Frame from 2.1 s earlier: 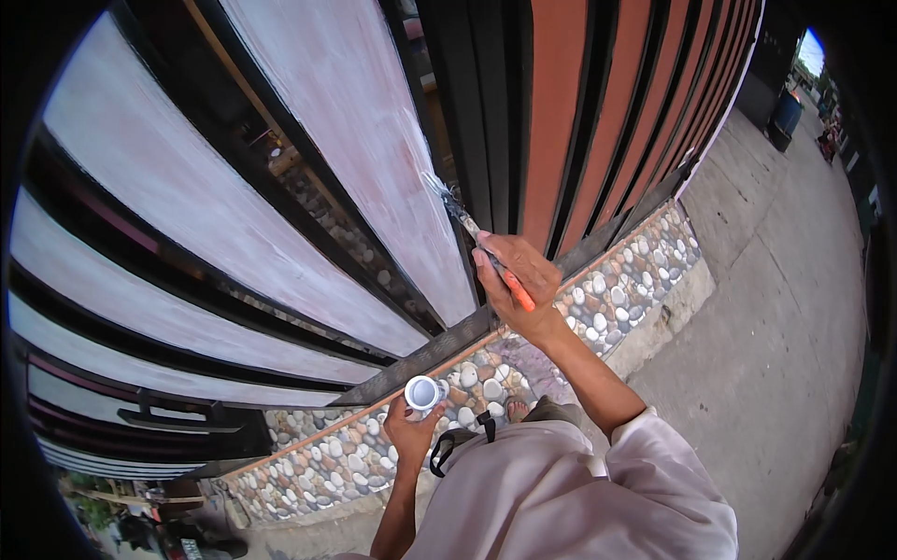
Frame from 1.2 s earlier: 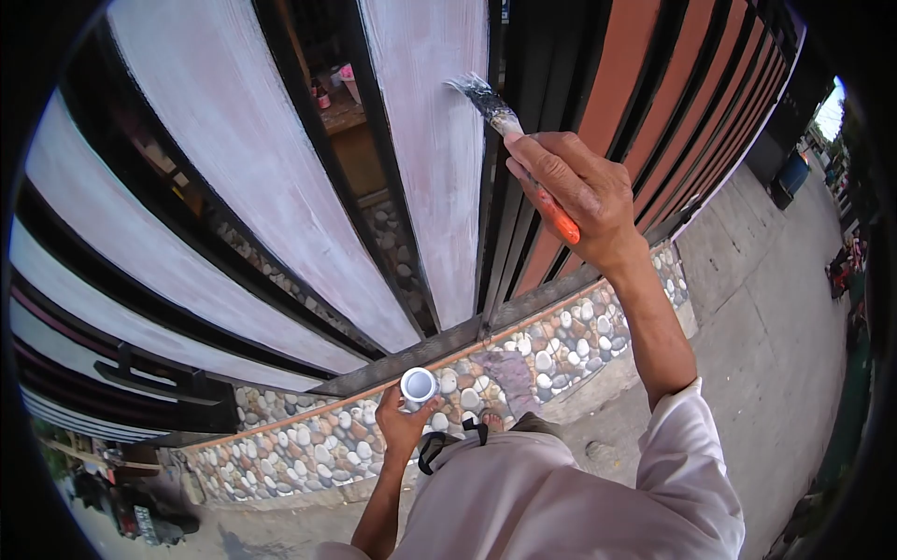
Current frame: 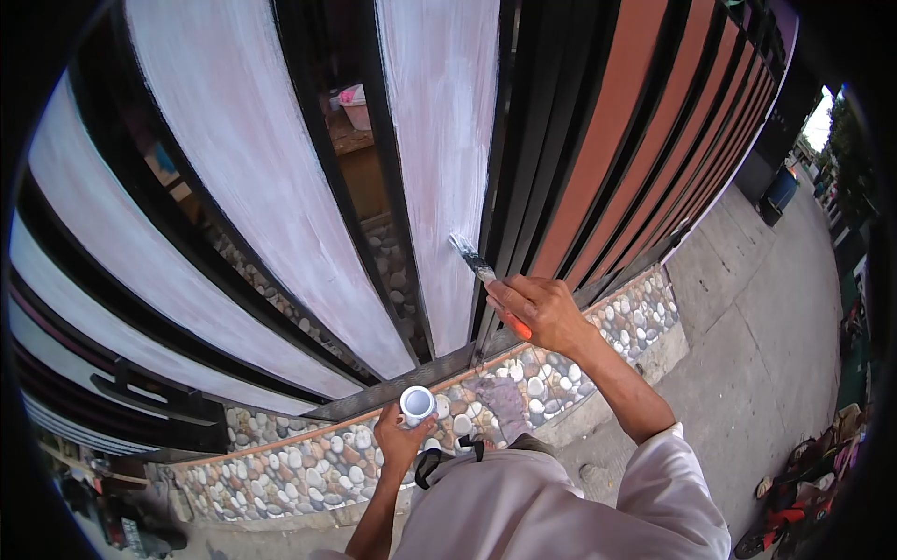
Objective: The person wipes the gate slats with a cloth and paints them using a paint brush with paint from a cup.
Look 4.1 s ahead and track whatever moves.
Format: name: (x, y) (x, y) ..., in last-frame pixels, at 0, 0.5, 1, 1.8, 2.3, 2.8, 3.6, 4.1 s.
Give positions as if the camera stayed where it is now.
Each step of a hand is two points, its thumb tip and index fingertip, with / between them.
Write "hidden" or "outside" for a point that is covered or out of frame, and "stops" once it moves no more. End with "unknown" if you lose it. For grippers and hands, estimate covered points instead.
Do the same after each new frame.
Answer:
paint brush with orange handle: (489, 283) (535, 152) (520, 221) (577, 125) (542, 170) outside (559, 24) (486, 294)
right hand: (500, 301)/(489, 284) (533, 170)/(547, 152) (517, 226)/(520, 214) (568, 128)/(574, 110) (544, 183)/(548, 172) outside (549, 41)/(546, 16) (494, 313)/(488, 298)

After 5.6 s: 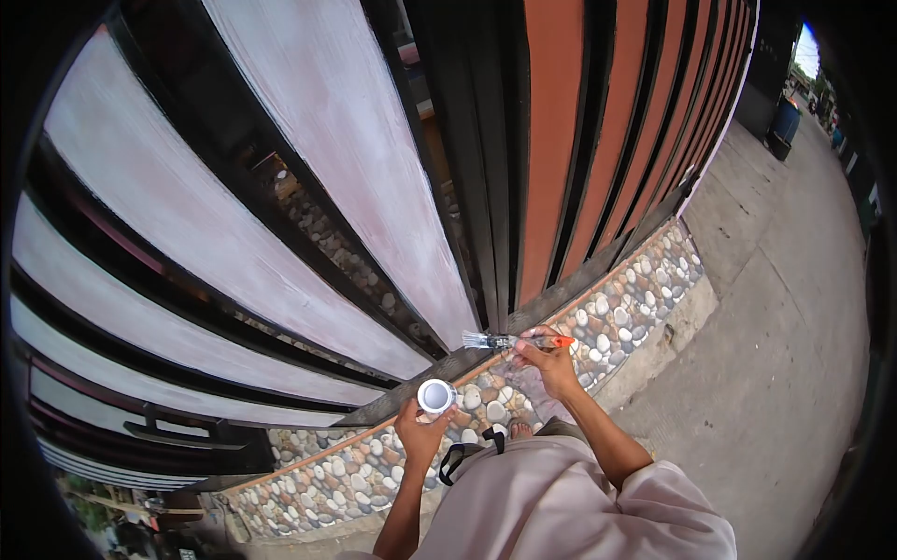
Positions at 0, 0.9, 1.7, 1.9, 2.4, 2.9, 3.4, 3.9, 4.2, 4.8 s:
paint brush with orange handle: (514, 342) (463, 342) (461, 331) (484, 318) (491, 234) outside outside outside outside outside
small white paint cup: (435, 396) (441, 361) (436, 349) (438, 341) (434, 344) (419, 357) (415, 356) (419, 354) stops
left hand: (453, 409)/(432, 401) (450, 378)/(422, 348) (442, 369)/(417, 337) (448, 360)/(420, 332) (451, 356)/(424, 343) (441, 366)/(412, 359) (438, 364)/(402, 352) (440, 362)/(406, 352) (440, 362)/(405, 351) (447, 366)/(410, 353)
right hand: (521, 341)/(521, 337) (448, 349)/(460, 339) (449, 333)/(460, 331) (475, 319)/(482, 319) (490, 242)/(491, 225) outside outside outside outside outside

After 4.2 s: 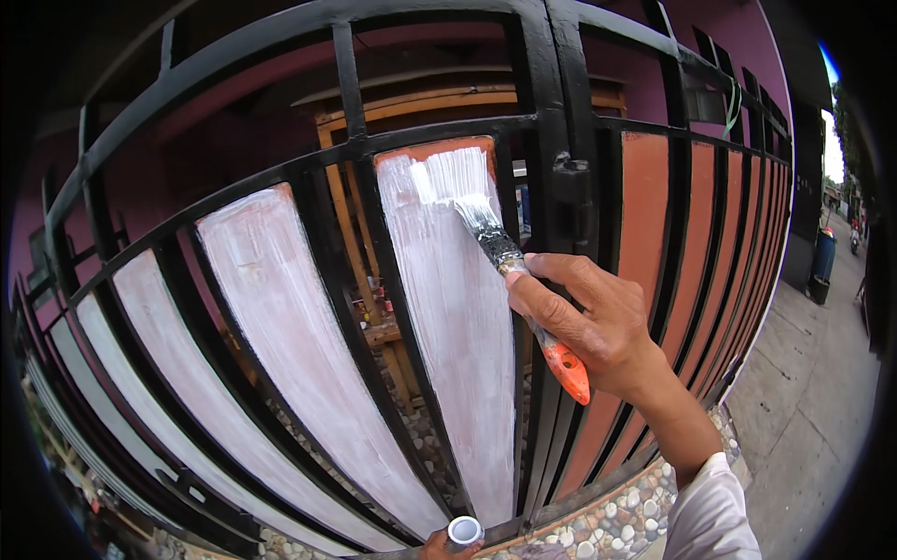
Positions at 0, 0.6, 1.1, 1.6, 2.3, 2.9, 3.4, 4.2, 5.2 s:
paint brush with orange handle: (516, 273) (560, 258) (568, 224) (582, 290) (512, 228) (497, 224) (513, 238) (507, 254) (434, 242)
right hand: (527, 308)/(513, 273) (547, 274)/(559, 245) (548, 229)/(566, 207) (561, 292)/(578, 274) (518, 263)/(503, 228) (507, 266)/(495, 227) (525, 277)/(510, 241) (517, 285)/(501, 251) (455, 281)/(427, 244)

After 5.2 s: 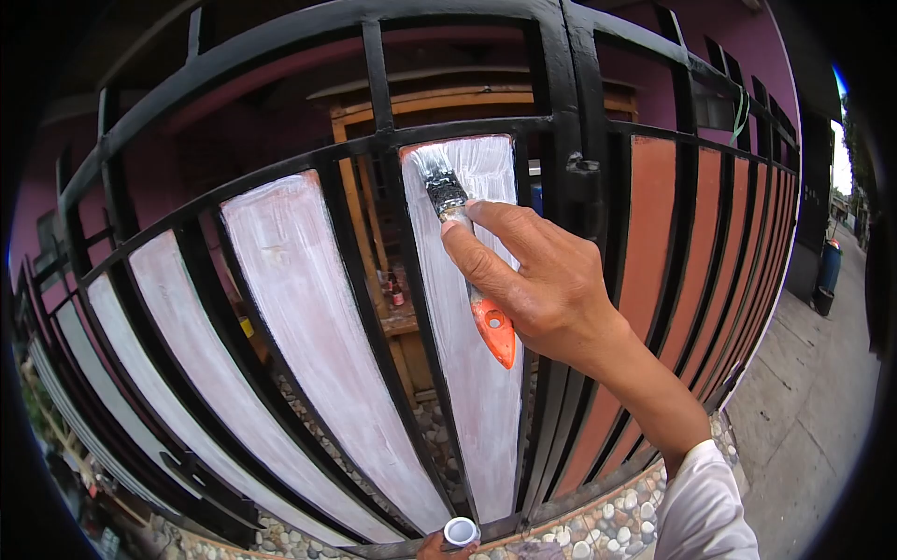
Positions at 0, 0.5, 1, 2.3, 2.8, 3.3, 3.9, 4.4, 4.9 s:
paint brush with orange handle: (458, 230) (447, 246) (455, 242) (525, 211) (562, 204) (592, 178) (585, 213) (535, 307) (543, 264)
right hand: (475, 266)/(452, 230) (458, 280)/(429, 243) (467, 276)/(453, 241) (530, 252)/(522, 210) (553, 214)/(563, 185) (563, 172)/(580, 165) (556, 205)/(568, 203) (542, 324)/(535, 304) (552, 284)/(542, 264)

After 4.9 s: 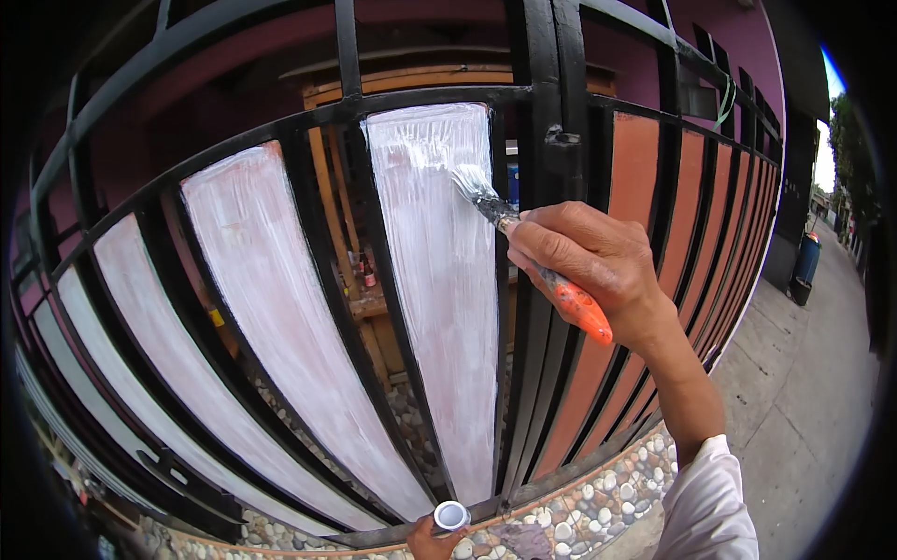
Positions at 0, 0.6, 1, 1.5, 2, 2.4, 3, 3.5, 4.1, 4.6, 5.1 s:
paint brush with orange handle: (521, 238) (543, 212) (506, 410) (496, 197) (480, 194) (447, 184) (455, 286) (451, 396) (483, 351) (501, 473) (524, 417)
small white paint cup: (450, 517) (451, 519) (450, 522) (446, 518) (444, 517) (440, 518) (442, 522) (438, 523) stops
left hand: (466, 528)/(443, 517) (467, 530)/(443, 520) (468, 533)/(445, 521) (463, 528)/(440, 518) (461, 528)/(439, 516) (458, 530)/(434, 519) (457, 533)/(434, 522) (455, 536)/(435, 525) (451, 535)/(432, 523) (442, 539)/(424, 526) (444, 536)/(430, 523)
right hand: (530, 260)/(520, 237) (543, 233)/(536, 214) (519, 419)/(507, 407) (507, 215)/(494, 199) (492, 221)/(478, 203) (464, 209)/(444, 193) (468, 292)/(444, 279) (465, 422)/(451, 404) (489, 367)/(475, 349) (494, 478)/(496, 468) (517, 419)/(532, 412)

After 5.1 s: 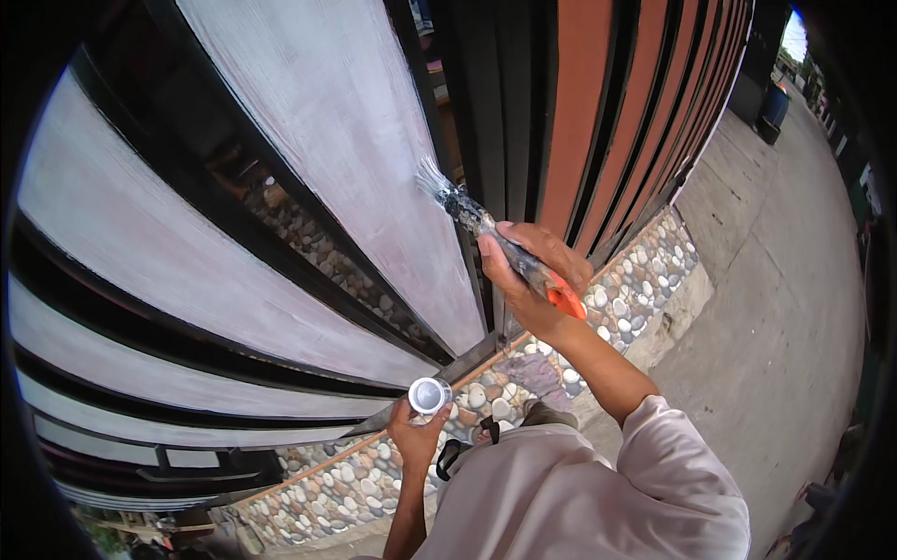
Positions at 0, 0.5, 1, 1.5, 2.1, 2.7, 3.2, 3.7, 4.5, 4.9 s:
paint brush with orange handle: (493, 235) (496, 206) (492, 331) (507, 348) (503, 385) (510, 429) (516, 445) (484, 443) (488, 441) (500, 458)
small white paint cup: (428, 396) (433, 391) (435, 391) (438, 395) (446, 411) (488, 430) (509, 433) (478, 430) (483, 430) (490, 444)
left hand: (446, 408)/(425, 396) (447, 404)/(429, 393) (454, 403)/(430, 392) (454, 404)/(431, 391) (458, 420)/(437, 404) (507, 438)/(489, 430) (524, 439)/(507, 434) (493, 433)/(467, 425) (492, 430)/(472, 426) (507, 448)/(485, 440)
right hand: (485, 241)/(504, 226) (465, 198)/(476, 193) (489, 335)/(491, 328) (503, 355)/(504, 345) (514, 387)/(504, 383) (521, 441)/(520, 425) (563, 451)/(558, 420) (531, 395)/(532, 394) (515, 373)/(518, 370) (557, 379)/(563, 382)

